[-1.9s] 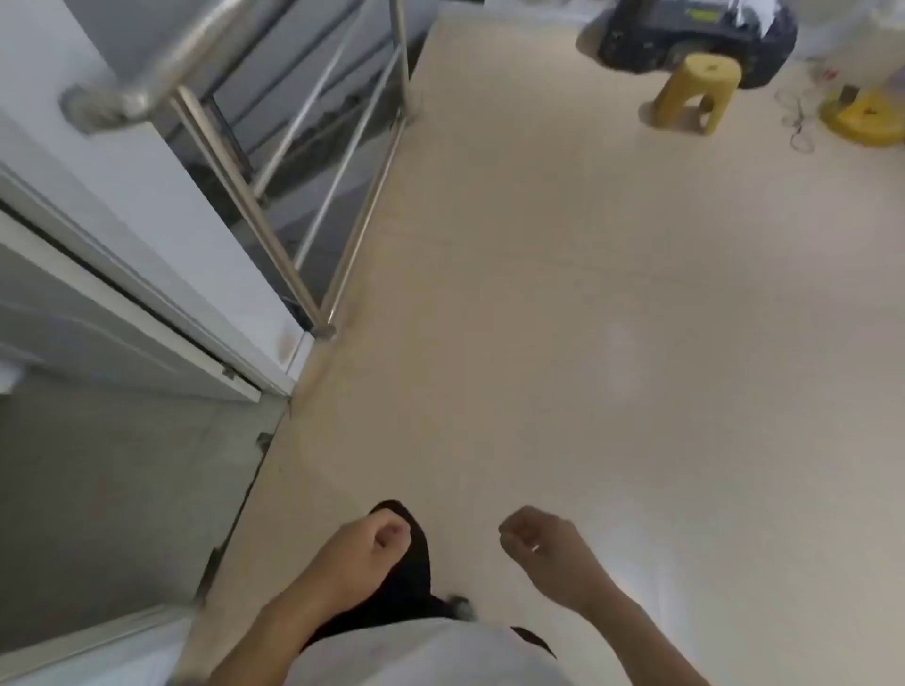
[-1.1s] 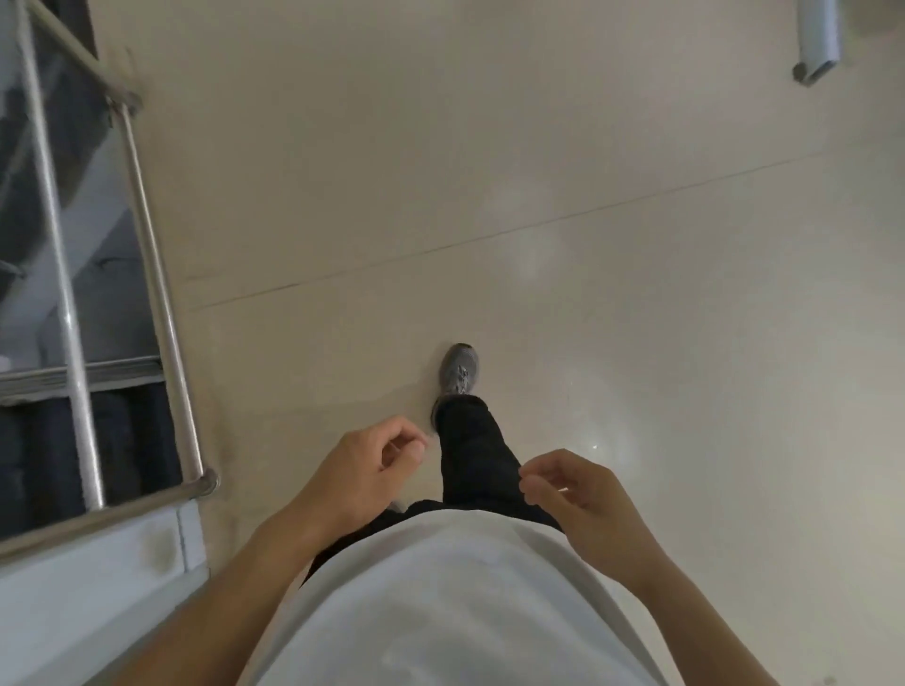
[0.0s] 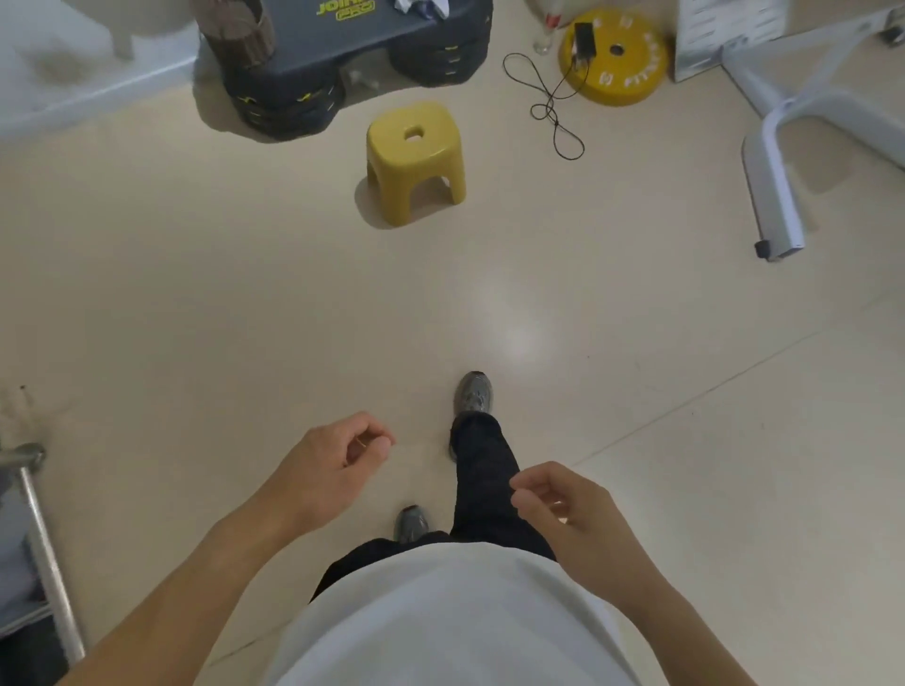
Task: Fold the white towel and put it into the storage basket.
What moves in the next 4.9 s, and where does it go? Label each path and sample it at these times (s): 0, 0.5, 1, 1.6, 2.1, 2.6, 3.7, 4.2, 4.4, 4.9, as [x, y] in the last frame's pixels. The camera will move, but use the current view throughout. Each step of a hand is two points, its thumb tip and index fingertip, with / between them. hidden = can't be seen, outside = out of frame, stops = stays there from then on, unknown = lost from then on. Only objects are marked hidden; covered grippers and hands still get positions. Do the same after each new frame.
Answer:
white towel: [423, 7] [423, 7] [423, 7] [423, 7] [423, 7] outside [332, 14] outside outside [336, 5]
left hand: [384, 442]/[392, 450] [392, 124]/[400, 128] outside outside outside outside outside outside outside outside
right hand: [519, 491]/[511, 491] [498, 82]/[492, 77] outside outside outside outside outside outside outside outside

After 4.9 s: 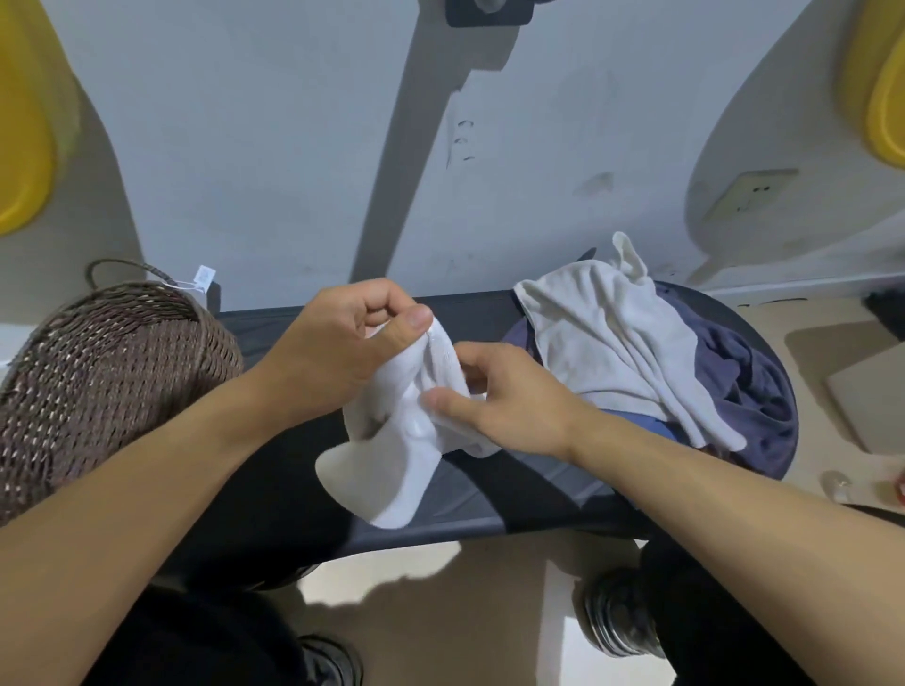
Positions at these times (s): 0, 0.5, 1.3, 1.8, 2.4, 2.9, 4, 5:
white towel: [400, 421] [407, 395] [439, 406] [402, 361] [475, 417] [480, 411] [417, 350] [408, 459]
left hand: [428, 312]/[419, 337] [350, 311]/[330, 329] [447, 339]/[427, 352] [366, 306]/[370, 313] [331, 448]/[330, 405] [372, 348]/[333, 364] [351, 350]/[355, 324] [362, 360]/[371, 374]
right hand: [427, 394]/[445, 394] [540, 361]/[545, 359] [463, 398]/[486, 368] [464, 327]/[475, 343] [582, 338]/[621, 337] [616, 349]/[621, 322] [418, 326]/[435, 320] [408, 489]/[435, 451]

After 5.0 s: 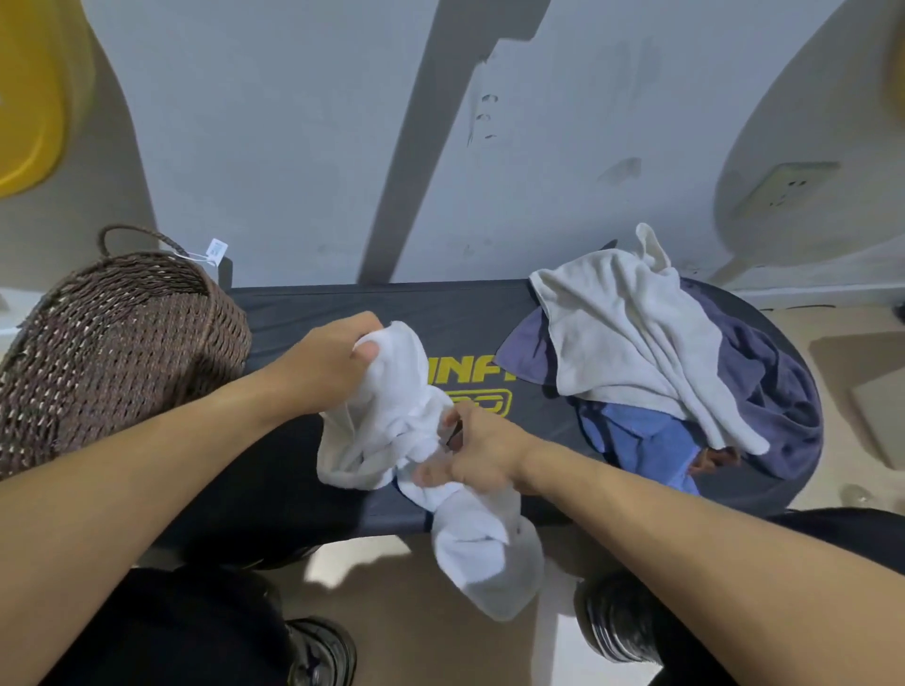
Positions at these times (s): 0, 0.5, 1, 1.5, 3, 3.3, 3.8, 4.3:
white towel: [413, 446] [434, 449] [432, 411] [425, 386] [436, 424] [431, 430] [402, 433] [376, 426]
left hand: [370, 340]/[379, 354] [442, 333]/[449, 347] [334, 341]/[313, 357] [308, 286]/[311, 285] [359, 430]/[338, 444] [362, 449]/[343, 462] [315, 454]/[306, 468] [278, 442]/[257, 459]
right hand: [411, 474]/[441, 438] [448, 380]/[468, 363] [485, 362]/[535, 345] [495, 305]/[513, 282] [506, 417]/[532, 379] [406, 362]/[400, 339] [347, 298]/[342, 302] [408, 311]/[393, 298]

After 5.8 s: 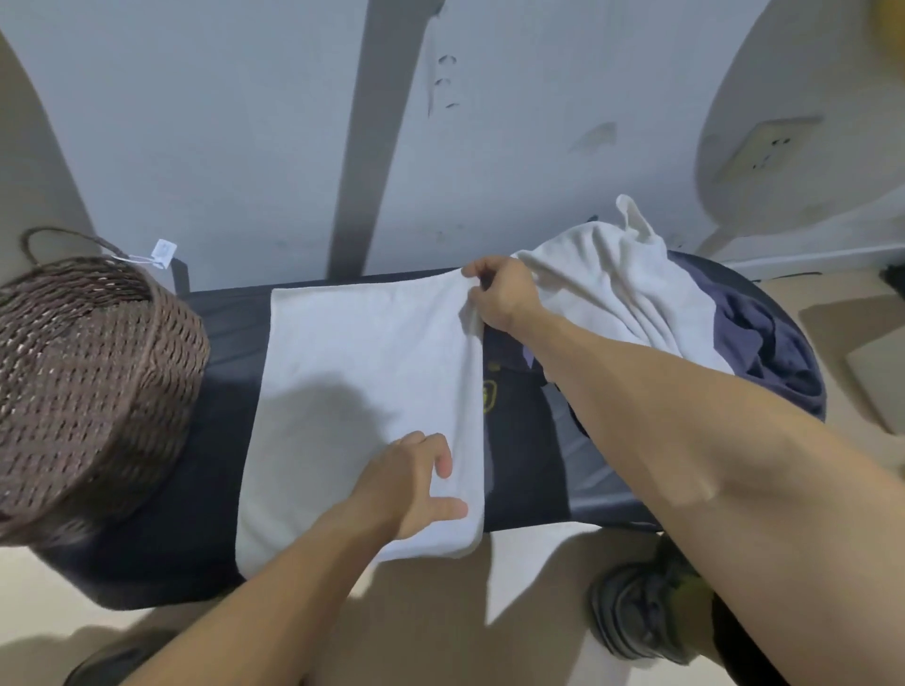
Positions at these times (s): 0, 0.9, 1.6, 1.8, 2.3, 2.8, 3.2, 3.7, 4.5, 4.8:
white towel: [365, 413] [356, 434] [358, 431] [359, 428] [368, 430] [376, 444] [369, 451] [371, 441] [376, 493] [366, 475]
left hand: [467, 505]/[440, 474] [431, 475]/[435, 486] [443, 478]/[437, 485] [434, 476]/[436, 485] [447, 478]/[438, 478] [284, 526]/[266, 511] [243, 505]/[229, 518] [264, 588]/[250, 602] [261, 603]/[255, 615] [227, 538]/[227, 547]
right hand: [482, 293]/[467, 280] [454, 494]/[483, 498] [473, 504]/[476, 499] [444, 500]/[481, 501] [481, 486]/[509, 494] [497, 485]/[522, 502] [491, 480]/[519, 500] [466, 551]/[481, 528] [483, 577]/[498, 610] [471, 524]/[468, 508]

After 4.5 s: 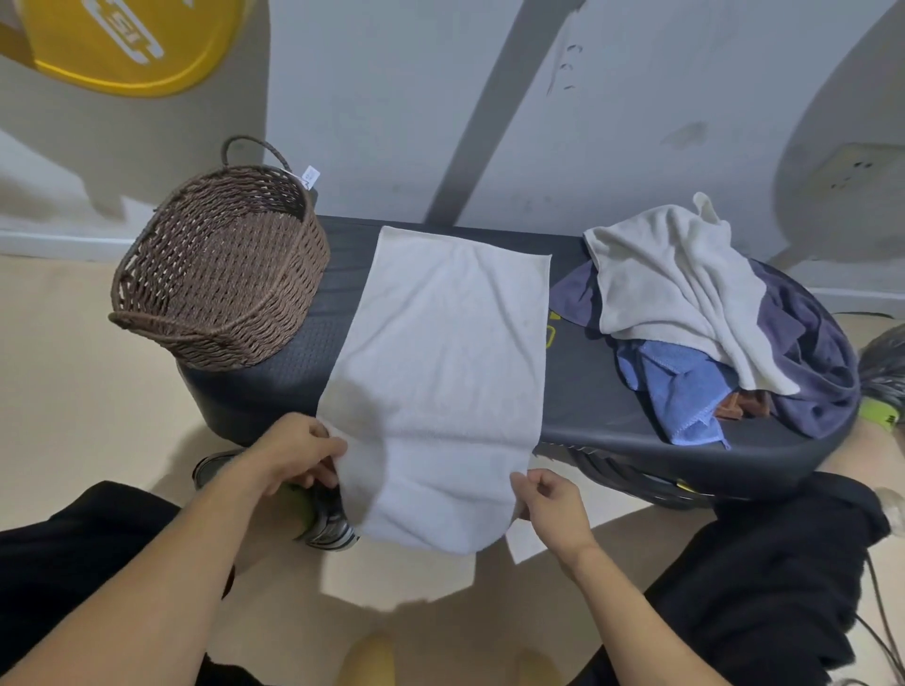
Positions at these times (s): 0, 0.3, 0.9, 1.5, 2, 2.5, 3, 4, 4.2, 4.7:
white towel: [441, 389] [443, 364] [448, 348] [450, 330] [454, 318] [453, 317] [457, 323] [448, 331] stops
left hand: [340, 448]/[335, 455] [331, 387]/[329, 394] [375, 357]/[367, 302] [377, 359]/[342, 323] [368, 343]/[373, 317] [334, 279]/[334, 310] [390, 318]/[383, 324] [386, 230]/[376, 236] [399, 238]/[397, 235] [385, 217]/[375, 235]
right hand: [514, 476]/[522, 502] [518, 418]/[517, 409] [527, 389]/[543, 374] [486, 384]/[494, 367] [493, 401]/[495, 403] [554, 338]/[544, 344] [534, 329]/[538, 336] [543, 275]/[550, 284] [539, 275]/[558, 257] [520, 255]/[532, 252]

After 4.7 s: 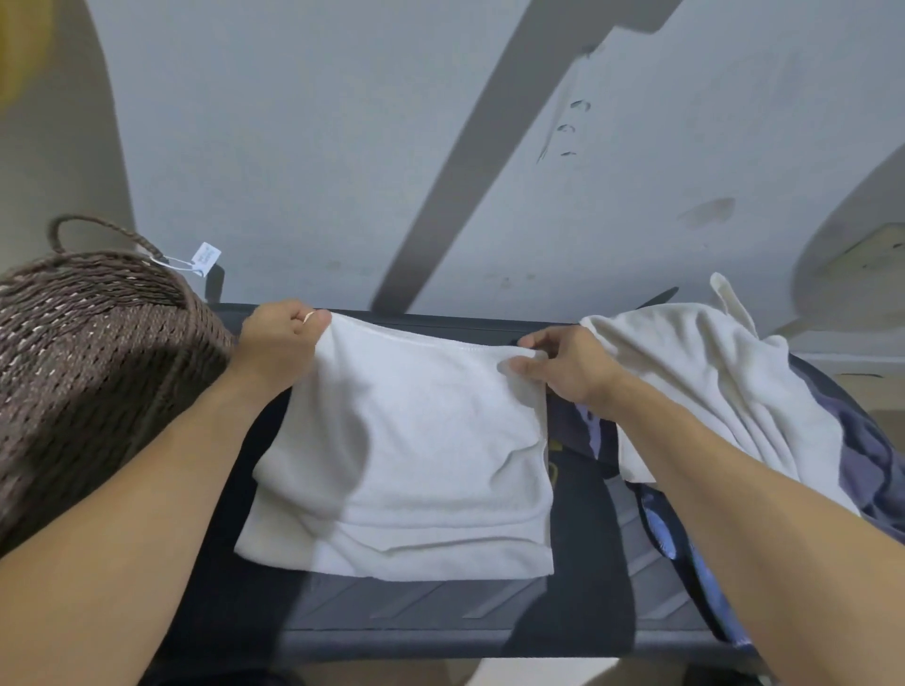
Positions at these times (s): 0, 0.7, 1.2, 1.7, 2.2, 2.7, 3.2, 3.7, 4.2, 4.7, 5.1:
white towel: [410, 450] [413, 441] [416, 443] [417, 447] [420, 469] [431, 506] [443, 571] [442, 547] [440, 553] [440, 545] [456, 583]
left hand: [317, 312]/[302, 341] [296, 374]/[279, 355] [277, 534]/[254, 562] [263, 545]/[257, 545] [254, 561]/[245, 584] [271, 626]/[249, 633] [361, 618]/[353, 594] outside/[425, 635] [425, 669]/[415, 647] [431, 627]/[400, 661] outside
right hand: [505, 362]/[519, 354] [562, 360]/[567, 352] [548, 517]/[561, 543] [546, 548]/[557, 555] [549, 585]/[572, 584] [572, 607]/[590, 629] [522, 618]/[533, 606] outside/[512, 662] [503, 624]/[505, 604] [534, 617]/[513, 586] [564, 640]/[570, 619]

